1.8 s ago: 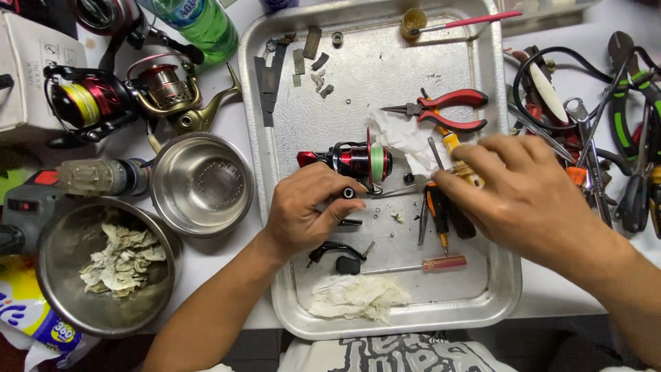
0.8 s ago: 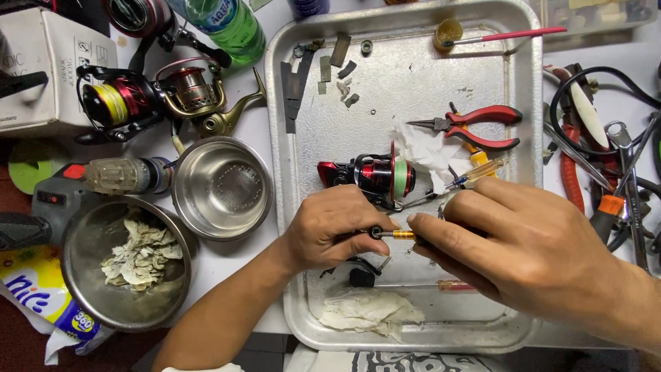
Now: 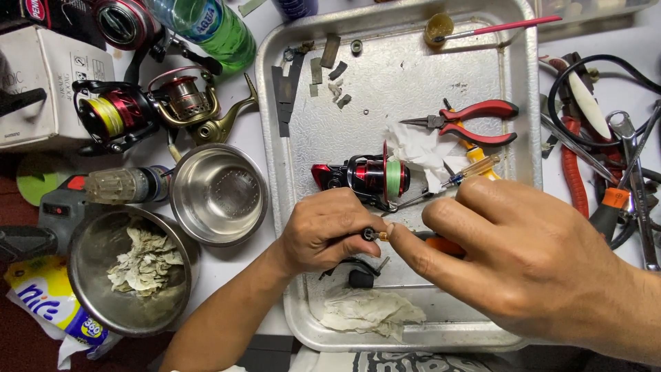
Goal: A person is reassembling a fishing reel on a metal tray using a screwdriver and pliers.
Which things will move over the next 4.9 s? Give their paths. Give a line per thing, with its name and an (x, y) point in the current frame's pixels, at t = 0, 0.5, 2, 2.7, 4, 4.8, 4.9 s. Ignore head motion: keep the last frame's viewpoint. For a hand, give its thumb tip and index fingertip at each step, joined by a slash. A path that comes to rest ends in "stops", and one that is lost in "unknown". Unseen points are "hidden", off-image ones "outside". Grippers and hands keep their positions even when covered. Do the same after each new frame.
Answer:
small black reel handle knob: (368, 234) (367, 233) (367, 222) (364, 217) (380, 242) (385, 246) (386, 248)
orange and black precision screwdriver: (429, 242) (424, 245) (419, 242) (425, 239) (413, 240) stops
left hand: (379, 253)/(385, 227) (379, 252)/(383, 230) (379, 235)/(376, 222) (376, 230)/(376, 214) (378, 248)/(400, 239) (386, 260)/(393, 245) (390, 262)/(392, 245)
right hand: (426, 244)/(394, 228) (418, 243)/(394, 230) (410, 240)/(395, 227) (428, 241)/(395, 222) (421, 243)/(418, 230) (427, 249)/(419, 236) (430, 253)/(421, 240)

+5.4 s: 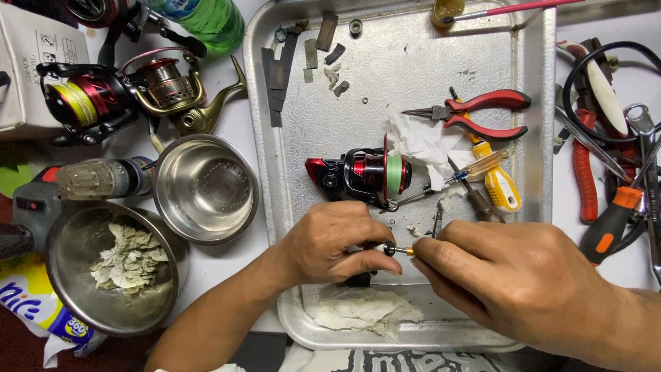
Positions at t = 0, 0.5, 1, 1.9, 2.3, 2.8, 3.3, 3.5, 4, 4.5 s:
small black reel handle knob: (387, 248) (388, 246) (388, 245) (383, 240) (376, 240) (379, 247) (385, 253) stops
orange and black precision screwdriver: (411, 252) (411, 250) (411, 250) (410, 246) (420, 242) (414, 250) (412, 256) (414, 256) (414, 258) (406, 255)
left hand: (398, 270)/(389, 242) (402, 260)/(387, 237) (400, 258)/(385, 236) (396, 257)/(385, 233) (385, 258)/(393, 242) (381, 263)/(395, 243) (392, 269)/(397, 248) stops
right hand: (421, 264)/(426, 254) (421, 264)/(424, 250) (423, 264)/(424, 249) (416, 258)/(418, 241) (431, 258)/(427, 236) (427, 264)/(421, 241) (429, 271)/(427, 257) (430, 275)/(427, 260) (430, 272)/(429, 264) (419, 264)/(426, 262)

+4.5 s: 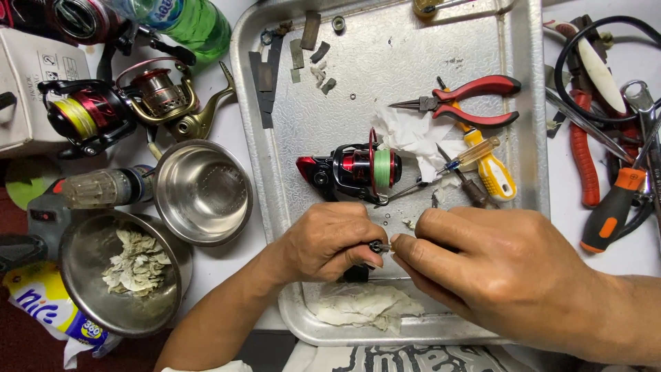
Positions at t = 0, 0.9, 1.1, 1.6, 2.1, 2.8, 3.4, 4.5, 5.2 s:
small black reel handle knob: (375, 246) (375, 247) (373, 245) (364, 244) (361, 242) (361, 236) (365, 249) (371, 267) (380, 264)
orange and black precision screwdriver: (391, 248) (390, 248) (387, 246) (379, 247) (375, 248) (381, 244) (437, 242) (406, 264) (403, 263)
left hand: (379, 260)/(384, 242) (379, 262)/(384, 242) (378, 261)/(380, 238) (370, 261)/(374, 239) (364, 256)/(368, 236) (367, 252)/(371, 233) (365, 262)/(391, 254) (365, 276)/(393, 263) (375, 271)/(396, 259)
right hand: (404, 257)/(412, 254) (404, 263)/(403, 251) (405, 263)/(403, 249) (388, 264)/(387, 246) (389, 268)/(384, 242) (387, 260)/(389, 241) (412, 251)/(418, 222) (412, 279)/(421, 256) (434, 279)/(416, 262)

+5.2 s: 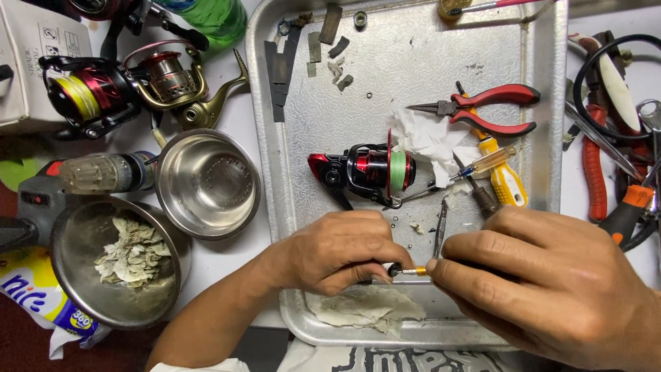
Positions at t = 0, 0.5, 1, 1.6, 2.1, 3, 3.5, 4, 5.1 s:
small black reel handle knob: (393, 270) (399, 266) (399, 266) (397, 275) (392, 266) (397, 252) (397, 249) (395, 256) (394, 260)
orange and black precision screwdriver: (421, 271) (426, 265) (424, 265) (423, 274) (464, 239) (442, 242) stops
left hand: (390, 277)/(409, 265) (393, 272)/(411, 264) (393, 273)/(405, 263) (390, 281)/(408, 273) (387, 275)/(408, 271) (394, 264)/(396, 240) (400, 261)/(399, 247) (400, 266)/(408, 251) (396, 262)/(410, 252)
right hand: (454, 289)/(435, 271) (456, 282)/(444, 268) (452, 281)/(437, 266) (451, 287)/(432, 270) (446, 260)/(434, 239) (406, 254)/(403, 236) (403, 249)/(403, 232) (402, 254)/(405, 235) (403, 257)/(407, 233)

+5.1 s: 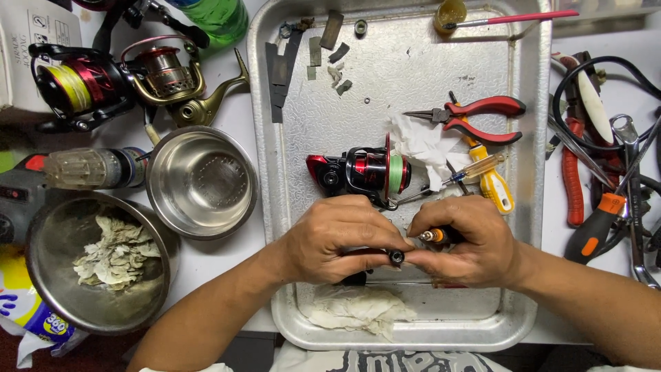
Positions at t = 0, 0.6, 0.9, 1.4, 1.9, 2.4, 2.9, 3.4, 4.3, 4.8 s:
small black reel handle knob: (396, 256) (395, 258) (394, 250) (395, 255) (395, 256) (394, 256) (393, 255) (393, 254) (386, 239) (385, 235)
left hand: (398, 258)/(410, 249) (399, 261)/(408, 251) (397, 255)/(405, 243) (399, 258)/(404, 249) (399, 259)/(404, 250) (397, 258)/(402, 249) (397, 257)/(403, 249) (394, 254)/(401, 246) (388, 240)/(397, 227) (390, 238)/(396, 223)
right hand: (403, 254)/(406, 231) (401, 256)/(402, 235) (404, 246)/(406, 229) (400, 252)/(404, 233) (400, 251)/(404, 234) (401, 251)/(405, 234) (401, 250)/(405, 233) (402, 250)/(404, 236) (408, 240)/(406, 232) (411, 234)/(409, 226)

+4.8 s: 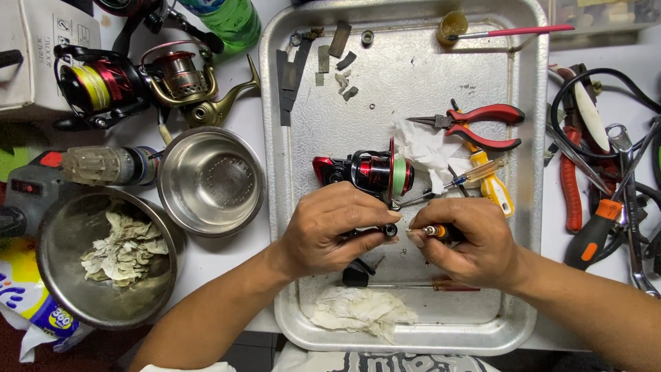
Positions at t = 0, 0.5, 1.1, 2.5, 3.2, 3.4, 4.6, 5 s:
small black reel handle knob: (389, 230) (390, 233) (391, 234) (390, 226) (385, 229) (382, 223) stops
left hand: (394, 234)/(400, 219) (392, 232)/(398, 221) (392, 233)/(398, 221) (397, 232)/(403, 217) (388, 236)/(400, 217) (388, 231)/(400, 211) stops

